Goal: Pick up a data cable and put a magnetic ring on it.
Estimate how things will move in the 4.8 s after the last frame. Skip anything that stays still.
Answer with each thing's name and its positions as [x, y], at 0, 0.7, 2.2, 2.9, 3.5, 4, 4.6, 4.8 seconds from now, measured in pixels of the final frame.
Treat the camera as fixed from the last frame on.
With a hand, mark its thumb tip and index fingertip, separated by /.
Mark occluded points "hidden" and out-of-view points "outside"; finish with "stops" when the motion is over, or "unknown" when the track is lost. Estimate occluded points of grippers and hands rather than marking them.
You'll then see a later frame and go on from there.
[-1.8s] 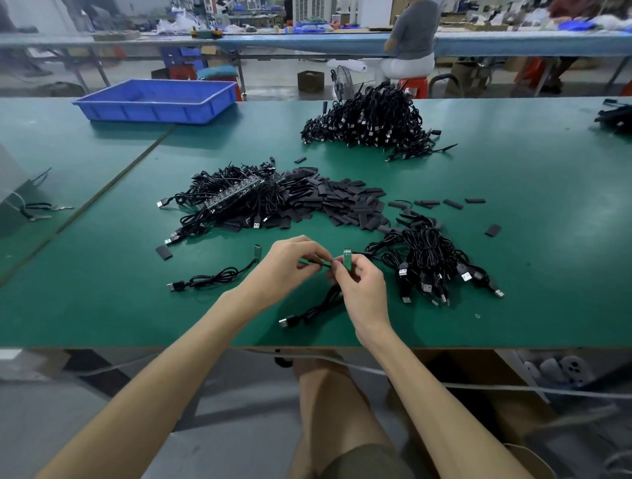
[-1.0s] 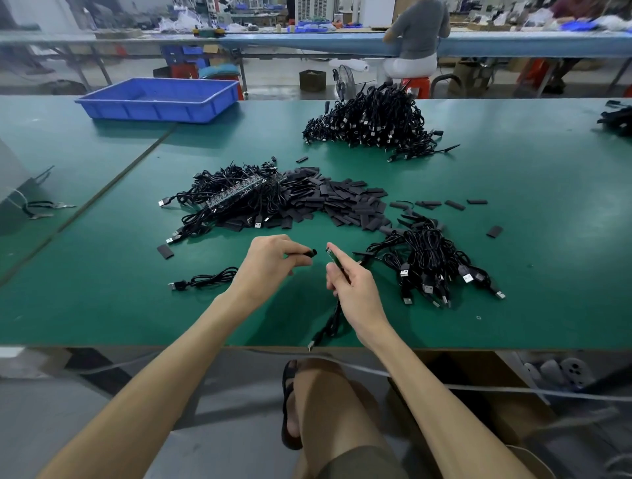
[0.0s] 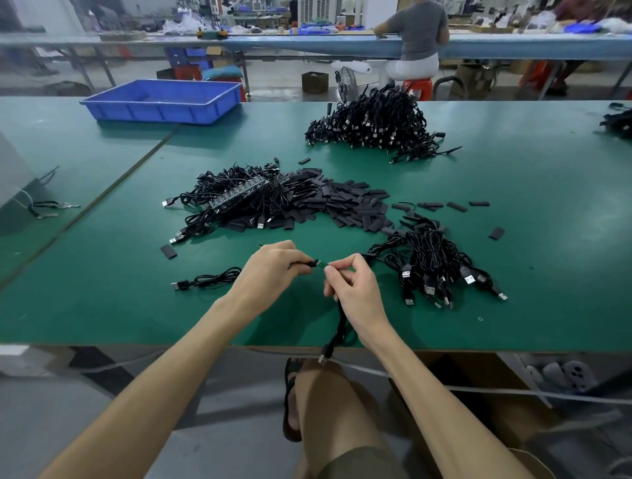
flat black sleeve (magnetic ring): [312, 264] [317, 274] [318, 276] [316, 272] [315, 269] [320, 262] stops
left hand: [309, 267]/[312, 261] [313, 273]/[318, 272] [313, 281]/[326, 277] [312, 265]/[315, 265] [313, 259]/[318, 262] [309, 262]/[313, 252] [314, 264]/[315, 262] [315, 265]/[317, 262]

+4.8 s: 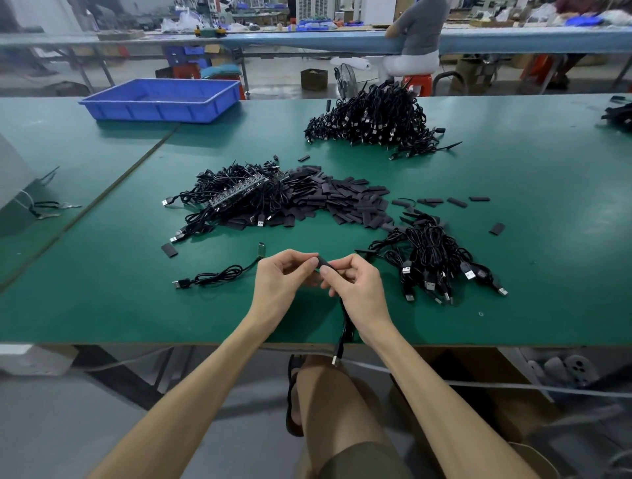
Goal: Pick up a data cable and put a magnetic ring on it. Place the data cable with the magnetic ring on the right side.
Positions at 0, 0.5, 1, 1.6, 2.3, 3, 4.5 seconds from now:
black bundled USB cable: [348, 322] [345, 322] [341, 298] [404, 215] hidden hidden hidden
flat black sleeve (magnetic ring): [323, 263] [322, 262] [336, 237] [392, 187] hidden hidden hidden
black bundled USB cable: [219, 276] [219, 276] [219, 276] [219, 276] [219, 276] [290, 290] [314, 308]
left hand: [315, 263]/[317, 260] [315, 256]/[321, 261] [332, 297]/[339, 290] [401, 226]/[397, 225] [355, 220]/[361, 218] [321, 248]/[313, 251] [305, 242]/[288, 246]
right hand: [323, 268]/[329, 272] [319, 267]/[327, 268] [332, 257]/[342, 269] [342, 257]/[332, 257] [336, 261]/[332, 272] [327, 258]/[323, 254] [330, 264]/[323, 270]

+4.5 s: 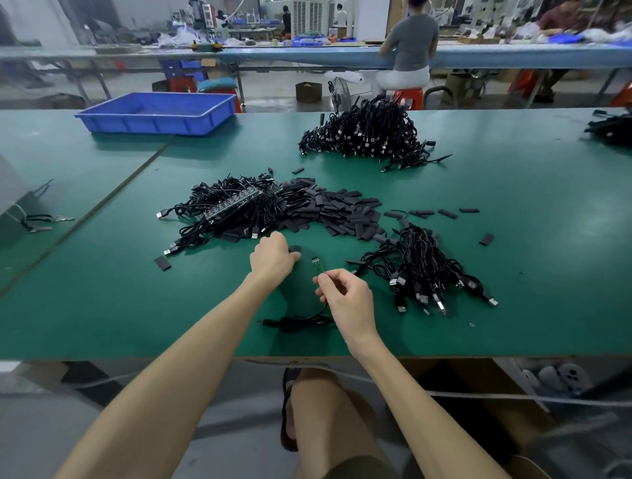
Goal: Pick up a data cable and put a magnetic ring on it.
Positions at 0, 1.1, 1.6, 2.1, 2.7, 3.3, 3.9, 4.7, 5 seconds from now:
black bundled USB cable: [306, 321] [311, 333] [323, 337] [326, 336] [324, 339] [323, 339] [323, 341] stops
flat black sleeve (magnetic ring): [293, 250] [300, 253] [304, 255] [301, 257] [311, 264] [314, 264] [305, 267] stops
left hand: [299, 253]/[281, 257] [298, 251]/[306, 247] [300, 250]/[311, 247] [297, 255]/[308, 247] [310, 266]/[319, 263] [313, 264]/[320, 248] [299, 261]/[308, 256] [304, 267]/[315, 262] [307, 270]/[314, 266]
right hand: [323, 276]/[316, 282] [320, 279]/[312, 289] [321, 280]/[314, 292] [321, 280]/[315, 292] [318, 278]/[310, 291] [322, 271]/[313, 293] [315, 273]/[311, 298] stops

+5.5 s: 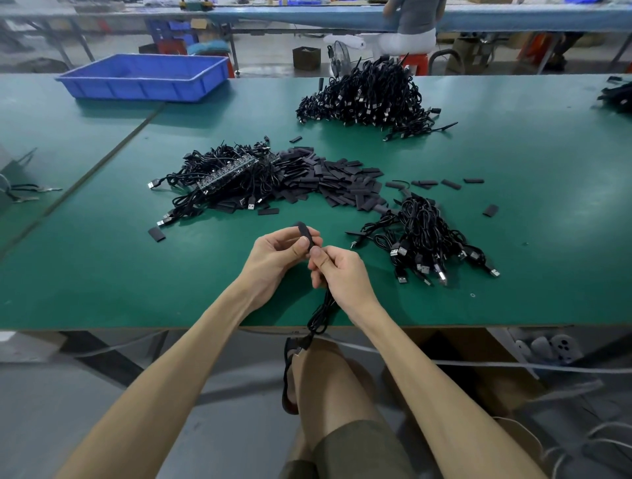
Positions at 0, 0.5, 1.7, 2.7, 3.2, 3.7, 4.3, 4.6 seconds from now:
flat black sleeve (magnetic ring): [306, 235] [300, 233] [298, 242] [299, 261] [298, 256] [297, 258] [298, 264] [302, 260]
left hand: [307, 242]/[316, 236] [299, 237]/[308, 229] [308, 246]/[306, 239] [292, 265]/[300, 254] [293, 263]/[300, 251] [289, 264]/[300, 253] [293, 264]/[305, 258] [296, 265]/[305, 255]
right hand: [312, 247]/[309, 270] [316, 249]/[307, 265] [323, 242]/[315, 272] [311, 255]/[307, 274] [309, 248]/[304, 271] [307, 254]/[305, 266] [305, 262]/[307, 271] [307, 254]/[306, 268]

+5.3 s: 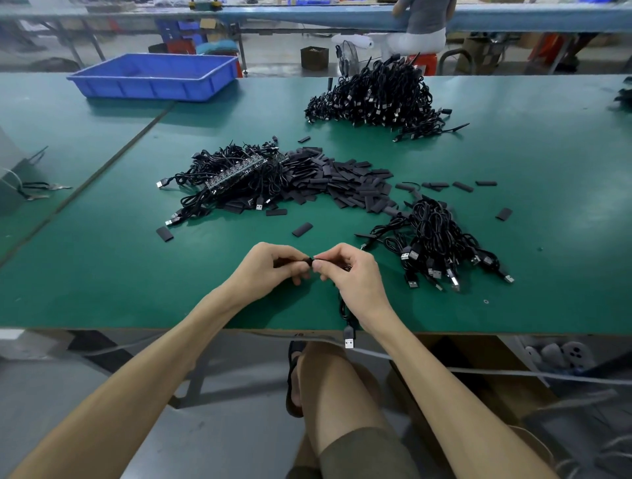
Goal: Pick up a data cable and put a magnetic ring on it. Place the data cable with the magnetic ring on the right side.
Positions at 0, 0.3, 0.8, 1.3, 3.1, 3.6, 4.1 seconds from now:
black bundled USB cable: [346, 308] [346, 309] [344, 310] [344, 306] [349, 245] [435, 245] hidden
left hand: [304, 265]/[309, 266] [304, 265]/[311, 266] [305, 261]/[310, 267] [301, 253]/[309, 258] [359, 220]/[355, 235] [442, 229]/[422, 244] [381, 204]/[386, 211]
right hand: [316, 265]/[317, 265] [316, 265]/[317, 266] [316, 265]/[315, 264] [321, 260]/[320, 262] [365, 234]/[342, 249] unknown

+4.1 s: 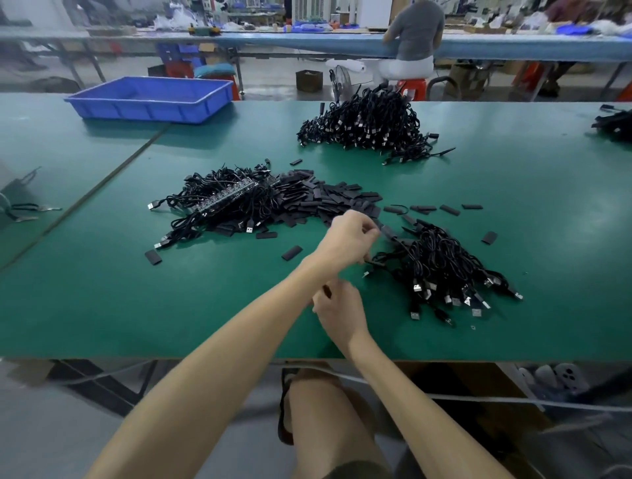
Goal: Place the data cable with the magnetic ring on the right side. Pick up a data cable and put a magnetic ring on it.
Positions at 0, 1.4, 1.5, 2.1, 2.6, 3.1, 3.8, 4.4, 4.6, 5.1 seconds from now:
bunch of black cables joined by a green circuit board strip: hidden [221, 119] [239, 129] [285, 281] [293, 285] [294, 291] [296, 297] [280, 294] [245, 269] [223, 257]
black bundled USB cable: hidden hidden hidden [329, 263] [338, 258] [336, 259] [336, 259] [353, 262] [354, 260] [349, 263]
left hand: [370, 229]/[374, 235] [191, 129]/[202, 101] [202, 144]/[223, 106] [267, 269]/[263, 273] [284, 273]/[293, 264] [306, 271]/[308, 269] [307, 271]/[307, 274] [287, 287]/[286, 277] [234, 273]/[233, 271] [212, 272]/[200, 260]
right hand: [314, 282]/[306, 298] [308, 280]/[299, 296] [308, 278]/[300, 294] [307, 276]/[311, 266] [315, 273]/[311, 278] [308, 278]/[312, 288] [308, 281]/[313, 290] [322, 268]/[320, 276] [325, 267]/[325, 271] [319, 269]/[315, 274]

